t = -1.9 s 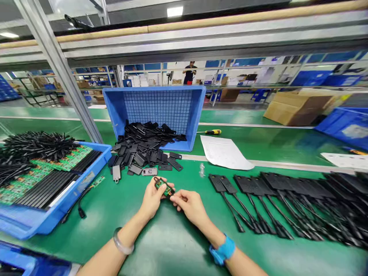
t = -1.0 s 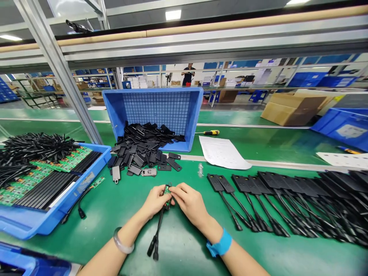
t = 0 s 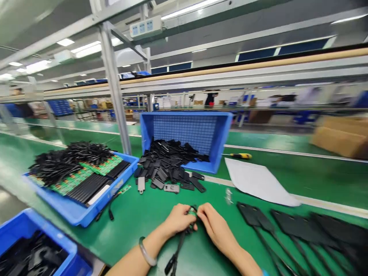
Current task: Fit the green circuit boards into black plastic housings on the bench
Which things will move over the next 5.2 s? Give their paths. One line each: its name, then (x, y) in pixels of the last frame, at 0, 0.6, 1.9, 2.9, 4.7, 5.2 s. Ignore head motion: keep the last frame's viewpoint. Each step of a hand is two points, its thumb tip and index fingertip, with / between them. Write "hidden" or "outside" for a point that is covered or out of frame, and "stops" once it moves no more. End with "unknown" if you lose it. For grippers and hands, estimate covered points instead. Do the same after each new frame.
black plastic housing base: (191, 213) (190, 208) (203, 210) (215, 203) hidden hidden
flat black housing cover: (197, 184) (197, 184) (199, 212) (212, 204) hidden hidden
left hand: (197, 220)/(198, 221) (199, 208)/(197, 209) (210, 232)/(207, 216) (209, 234)/(201, 201) (155, 191)/(146, 173) unknown
right hand: (200, 211)/(199, 219) (225, 190)/(224, 193) (204, 205)/(205, 204) (211, 210)/(211, 195) unknown

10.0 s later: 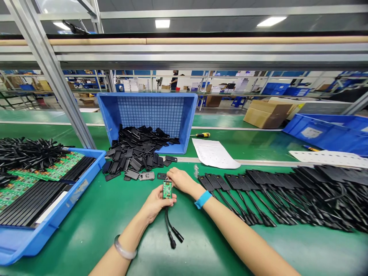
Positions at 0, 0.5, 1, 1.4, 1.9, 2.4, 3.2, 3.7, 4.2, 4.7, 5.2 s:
black plastic housing base: (206, 183) (206, 183) (206, 183) (206, 183) (206, 183) (198, 180) (178, 195) (183, 195) hidden hidden hidden
flat black housing cover: (206, 183) (206, 183) (206, 183) (206, 183) (206, 183) (198, 180) (178, 195) (183, 195) hidden hidden hidden
black plastic housing base: (167, 189) (168, 191) (173, 193) (173, 195) (190, 185) (184, 188) (169, 202) (172, 199) hidden hidden hidden
flat black housing cover: (163, 176) (182, 177) (173, 192) (173, 195) (190, 185) (184, 188) (169, 203) (173, 199) hidden hidden hidden
bunch of assembled black housings with cables: (218, 182) (218, 182) (218, 182) (218, 182) (218, 182) (208, 193) (181, 198) (186, 196) (270, 173) hidden hidden
left hand: (177, 201)/(173, 187) (179, 203)/(173, 188) (184, 206)/(178, 189) (184, 203)/(179, 190) (180, 202)/(171, 181) (176, 197)/(171, 180) (164, 208)/(170, 182) (167, 192)/(164, 174) (170, 193)/(165, 177) (170, 195)/(165, 179) (170, 196)/(167, 180)
right hand: (169, 179)/(169, 180) (184, 179)/(180, 169) (177, 187)/(176, 184) (177, 183)/(176, 192) (193, 190)/(191, 182) (187, 195)/(191, 182) (171, 211)/(172, 188) (170, 211)/(175, 184) (261, 171)/(281, 168) (234, 173)/(239, 167) (214, 188)/(226, 176)

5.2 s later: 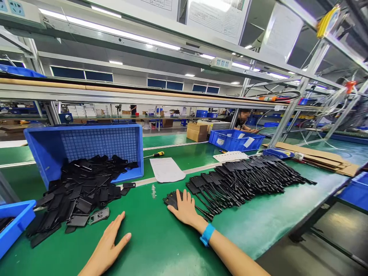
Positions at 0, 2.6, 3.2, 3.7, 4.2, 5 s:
panel of green circuit boards with cables: hidden outside (3, 264) (113, 251) (125, 220) (130, 217)
left hand: (127, 233)/(125, 213) outside unknown

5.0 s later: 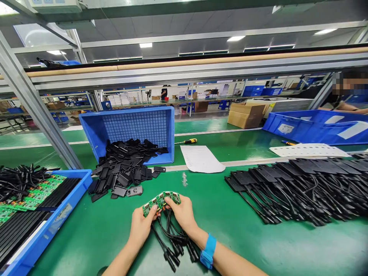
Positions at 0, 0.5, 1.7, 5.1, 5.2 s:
panel of green circuit boards with cables: (161, 202) (158, 203) (166, 202) (82, 222) (82, 222)
panel of green circuit boards with cables: (43, 190) (43, 190) (43, 190) (164, 198) (165, 203)
left hand: (160, 205)/(160, 211) (157, 203)/(158, 203) (163, 210)/(163, 212) (156, 200)/(158, 199) (155, 202)/(157, 201)
right hand: (164, 196)/(168, 204) (164, 199)/(162, 201) (162, 203)/(165, 204) unknown

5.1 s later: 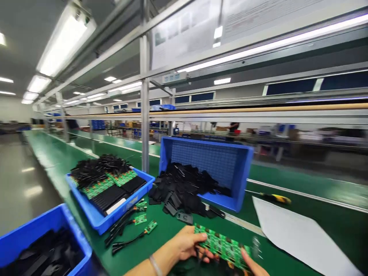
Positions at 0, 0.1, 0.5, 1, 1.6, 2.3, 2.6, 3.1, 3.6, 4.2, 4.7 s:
panel of green circuit boards with cables: (221, 245) (221, 252) (219, 247) (222, 249) (217, 251) (220, 246) (221, 250) (227, 252) (187, 221) (146, 205) (146, 205)
green circuit board with black cables: hidden hidden hidden hidden hidden hidden hidden hidden (225, 262) (220, 264) (222, 242)
left hand: (212, 238)/(213, 240) (211, 239)/(212, 242) (215, 240)/(213, 249) (219, 247)/(216, 255) (220, 249)/(217, 253) (221, 247)/(215, 245) (222, 258)/(218, 249) (226, 259)/(226, 244) (187, 237)/(186, 210) (169, 208)/(177, 205) (216, 233)/(214, 238)

